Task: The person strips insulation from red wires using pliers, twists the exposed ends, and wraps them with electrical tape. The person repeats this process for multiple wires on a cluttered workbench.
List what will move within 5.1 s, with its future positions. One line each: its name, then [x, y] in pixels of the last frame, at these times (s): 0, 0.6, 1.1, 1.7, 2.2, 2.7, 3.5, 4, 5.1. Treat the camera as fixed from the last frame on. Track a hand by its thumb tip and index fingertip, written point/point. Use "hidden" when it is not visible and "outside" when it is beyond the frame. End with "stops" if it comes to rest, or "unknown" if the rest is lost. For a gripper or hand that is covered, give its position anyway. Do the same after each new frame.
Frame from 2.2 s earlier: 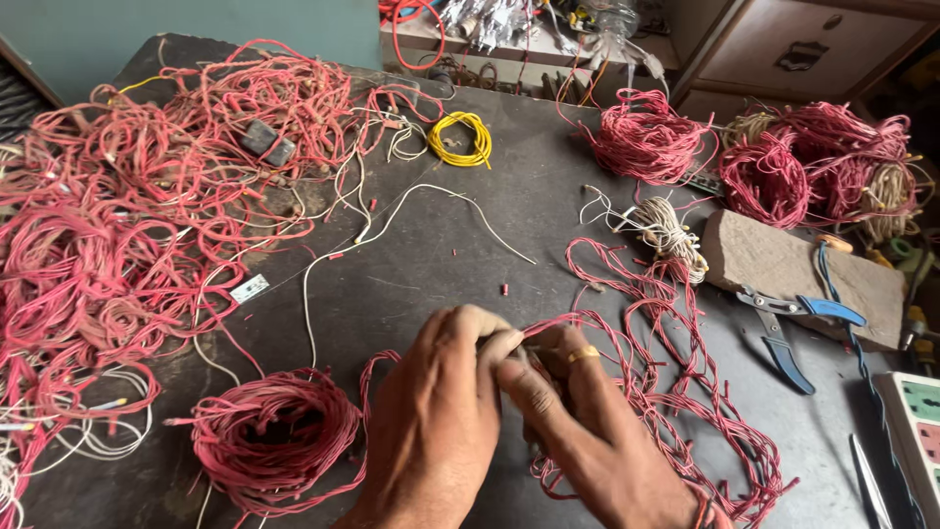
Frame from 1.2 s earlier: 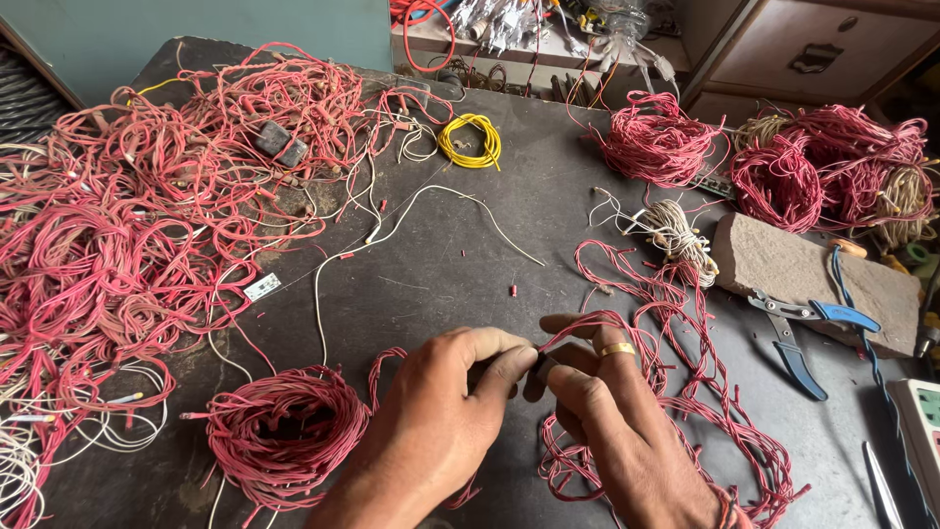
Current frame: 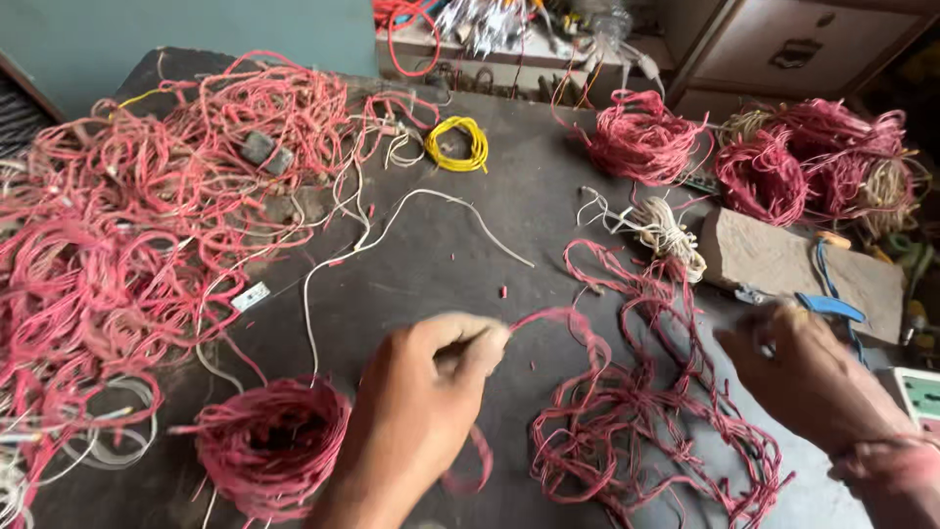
coil of red wire: [270, 444] [270, 444] [270, 444] [270, 444] [292, 419] [466, 395] [506, 344] [491, 319] [463, 314]
long loose twisted red wire: [634, 400] [644, 389] [635, 389] [667, 387] stops
roll of black electrical tape: [764, 336] [791, 356] stops
left hand: [491, 351]/[485, 352] [504, 337]/[513, 353] [492, 323]/[477, 303] [307, 471]/[294, 348] [281, 429]/[248, 388] [472, 423]/[451, 371] [521, 323]/[523, 313] [519, 311]/[532, 301] [469, 280]/[489, 313]
right hand: [710, 342]/[742, 324] [546, 371]/[535, 342] [545, 375]/[536, 349] [607, 341]/[597, 288] [502, 412]/[492, 360] [497, 402]/[486, 340] [555, 331]/[505, 320] [551, 323]/[493, 305] [541, 337]/[476, 321]

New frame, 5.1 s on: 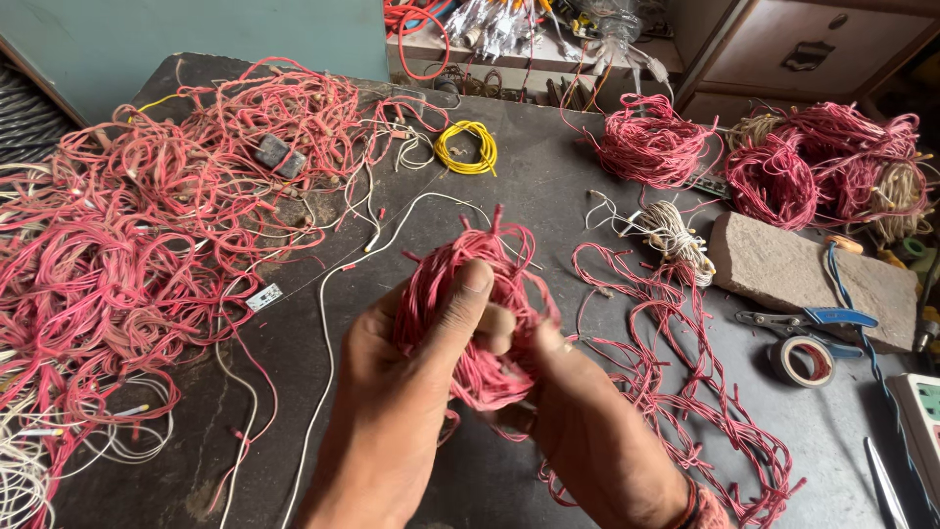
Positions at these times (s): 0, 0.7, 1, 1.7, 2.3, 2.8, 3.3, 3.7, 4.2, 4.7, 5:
coil of red wire: [473, 316] [384, 295] [398, 317] [407, 356] [399, 339] [327, 305] [363, 362] [348, 385] stops
long loose twisted red wire: [676, 389] [652, 372] [655, 374] [640, 397] [645, 389] [634, 396] [631, 401] [629, 404] [625, 411] [619, 412] [616, 408]
left hand: [479, 282]/[498, 314] [306, 225]/[354, 265] [343, 236]/[375, 294] [415, 280]/[428, 337] [376, 257]/[408, 307] [395, 253]/[373, 315] [438, 366]/[396, 391] [441, 358]/[369, 387] [545, 374]/[521, 338] [530, 364]/[516, 352] [530, 364]/[519, 355]
right hand: [549, 340]/[485, 323] [499, 416]/[526, 453] [526, 419]/[520, 381] [532, 360]/[559, 403] [524, 404]/[501, 364] [506, 415]/[495, 412] [538, 401]/[529, 404] [538, 393]/[532, 404] [559, 373]/[549, 378] [577, 357]/[552, 337] [614, 318]/[590, 320]

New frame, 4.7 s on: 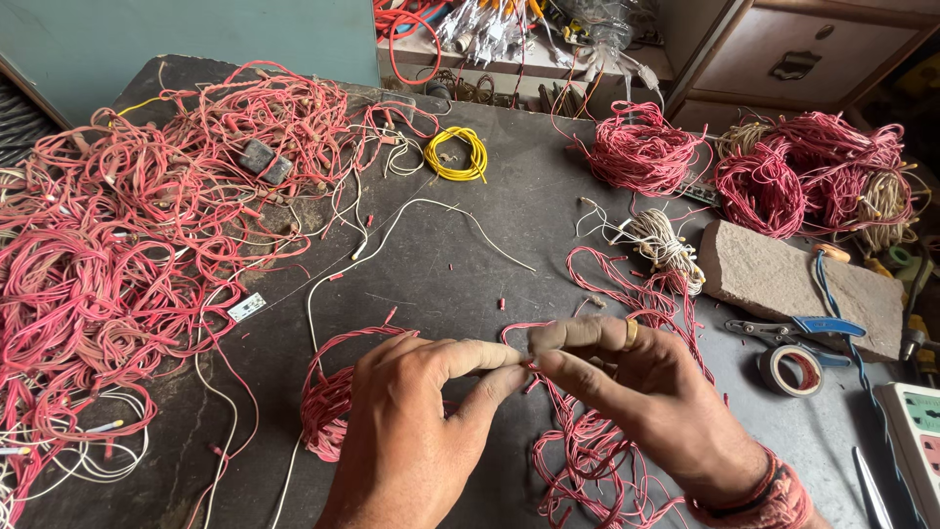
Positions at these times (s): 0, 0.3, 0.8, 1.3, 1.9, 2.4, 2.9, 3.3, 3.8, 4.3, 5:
long loose twisted red wire: [609, 423] [606, 420] [607, 421] [612, 412] [613, 414] [616, 410] [615, 410] [631, 416] [624, 417] [623, 417] [623, 405]
blue-handled wire stripper pliers: [799, 332] [799, 332] [799, 332] [799, 332] [799, 332] [799, 332] [799, 332] [799, 332] [761, 328] [768, 304] [551, 401]
left hand: [519, 376]/[505, 363] [519, 376]/[508, 366] [517, 376]/[505, 359] [517, 380]/[505, 365] [513, 377]/[503, 355] [516, 377]/[506, 353] [519, 380]/[510, 359] [508, 379]/[497, 367] [501, 368]/[492, 357] [498, 358]/[492, 363] [498, 344]/[490, 336]
right hand: [567, 368]/[541, 347] [604, 328]/[580, 330] [576, 381]/[563, 350] [559, 377]/[554, 363] [545, 383]/[536, 362] [553, 382]/[550, 348] [557, 387]/[559, 365] [715, 305]/[741, 251] [745, 349]/[754, 311] [779, 274]/[799, 273] [512, 419]/[508, 419]

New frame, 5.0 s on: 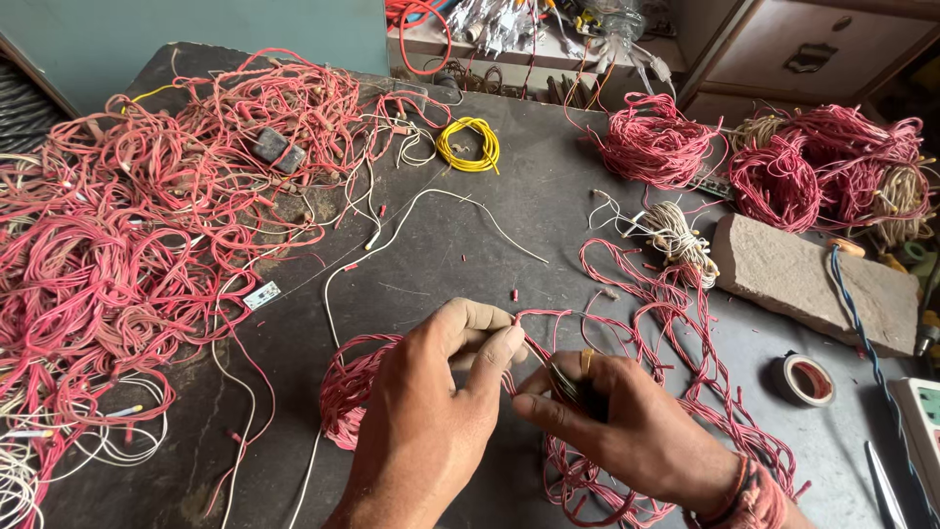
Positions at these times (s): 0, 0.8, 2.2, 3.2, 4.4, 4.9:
long loose twisted red wire: [639, 397] [606, 423] [613, 436] [609, 428] [648, 390] [648, 386]
blue-handled wire stripper pliers: [573, 391] [605, 353] [614, 336] [650, 344] [553, 351] [549, 347]
left hand: [513, 334]/[504, 327] [553, 367]/[535, 368] [548, 375]/[527, 371] [531, 339]/[524, 334] [530, 337]/[525, 331] [527, 345]/[520, 343]
right hand: [525, 410]/[519, 410] [576, 349]/[561, 344] [565, 358]/[552, 362] [626, 340]/[608, 296] [556, 406]/[555, 320] [557, 410]/[557, 325]

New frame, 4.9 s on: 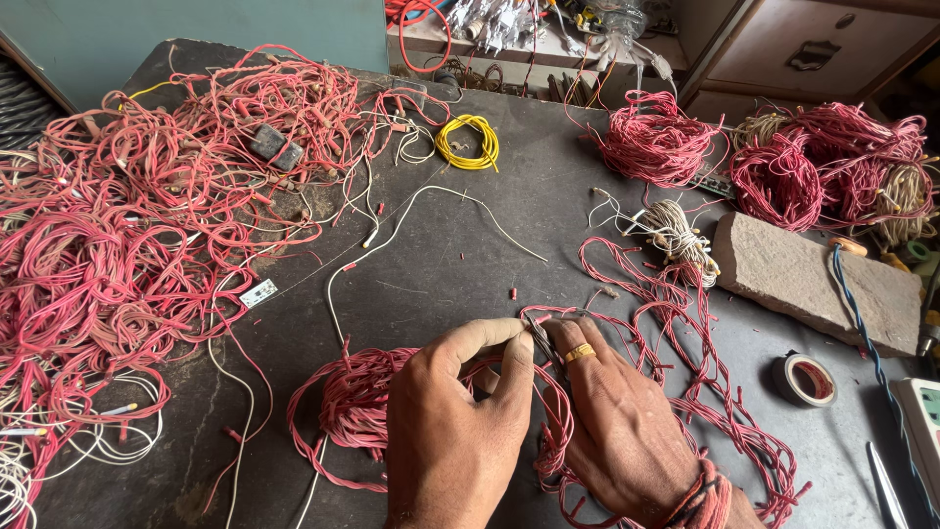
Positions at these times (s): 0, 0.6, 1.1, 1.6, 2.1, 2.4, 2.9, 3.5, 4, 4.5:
long loose twisted red wire: [646, 385] [617, 418] [606, 421] [605, 421] [640, 391] [640, 393] [638, 392] [642, 395] [618, 413] [612, 423]
blue-handled wire stripper pliers: [545, 345] [592, 325] [606, 322] [593, 324] [547, 341] [544, 345] [542, 342] [548, 347] [649, 302] [580, 354]
left hand: [525, 343]/[519, 342] [519, 336]/[518, 317] [516, 326]/[514, 322] [524, 327]/[523, 325] [520, 330]/[521, 322] [523, 328]/[513, 329] [522, 327]/[518, 336] [522, 329]/[523, 329] [533, 344]/[526, 339] [513, 359]/[514, 340]
right hand: [555, 409]/[556, 324] [544, 343]/[532, 338] [557, 337]/[549, 334] [564, 344]/[570, 319] [550, 371]/[542, 312] [556, 376]/[545, 321] [555, 375]/[544, 329] [539, 365]/[552, 351] [617, 288]/[612, 291] [530, 376]/[522, 352]

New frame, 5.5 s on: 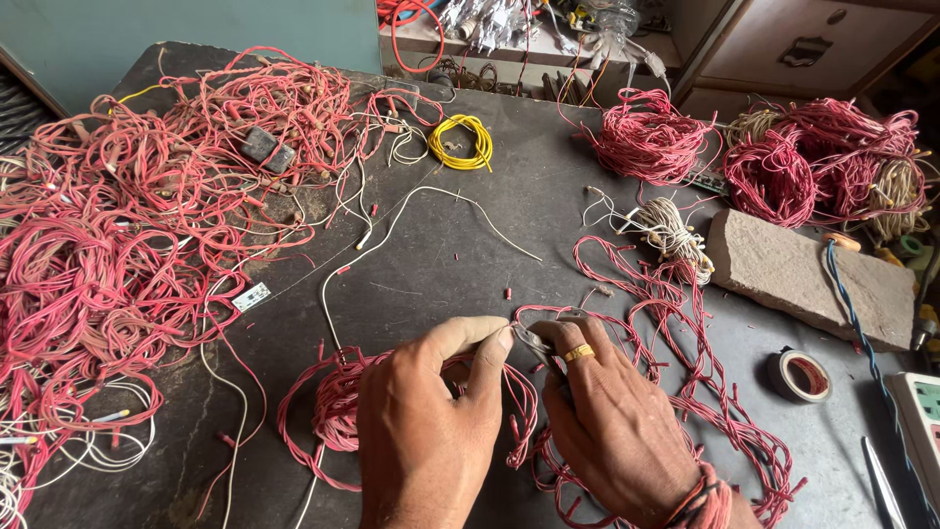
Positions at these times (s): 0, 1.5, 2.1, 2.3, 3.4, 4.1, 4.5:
long loose twisted red wire: [649, 385] [650, 376] [652, 376] [651, 377] [656, 385] [633, 401] [633, 405]
blue-handled wire stripper pliers: [538, 347] [536, 352] [534, 349] [534, 353] [551, 356] [836, 335] [822, 357]
left hand: [503, 333]/[494, 316] [513, 339]/[499, 329] [511, 330]/[500, 330] [510, 333]/[500, 336] [511, 338]/[505, 339] [497, 327]/[496, 326] [500, 327]/[498, 321]
right hand: [551, 395]/[545, 334] [538, 384]/[542, 346] [545, 380]/[547, 334] [536, 392]/[543, 354] [563, 403]/[555, 352] [793, 314]/[829, 317] [520, 386]/[512, 389]

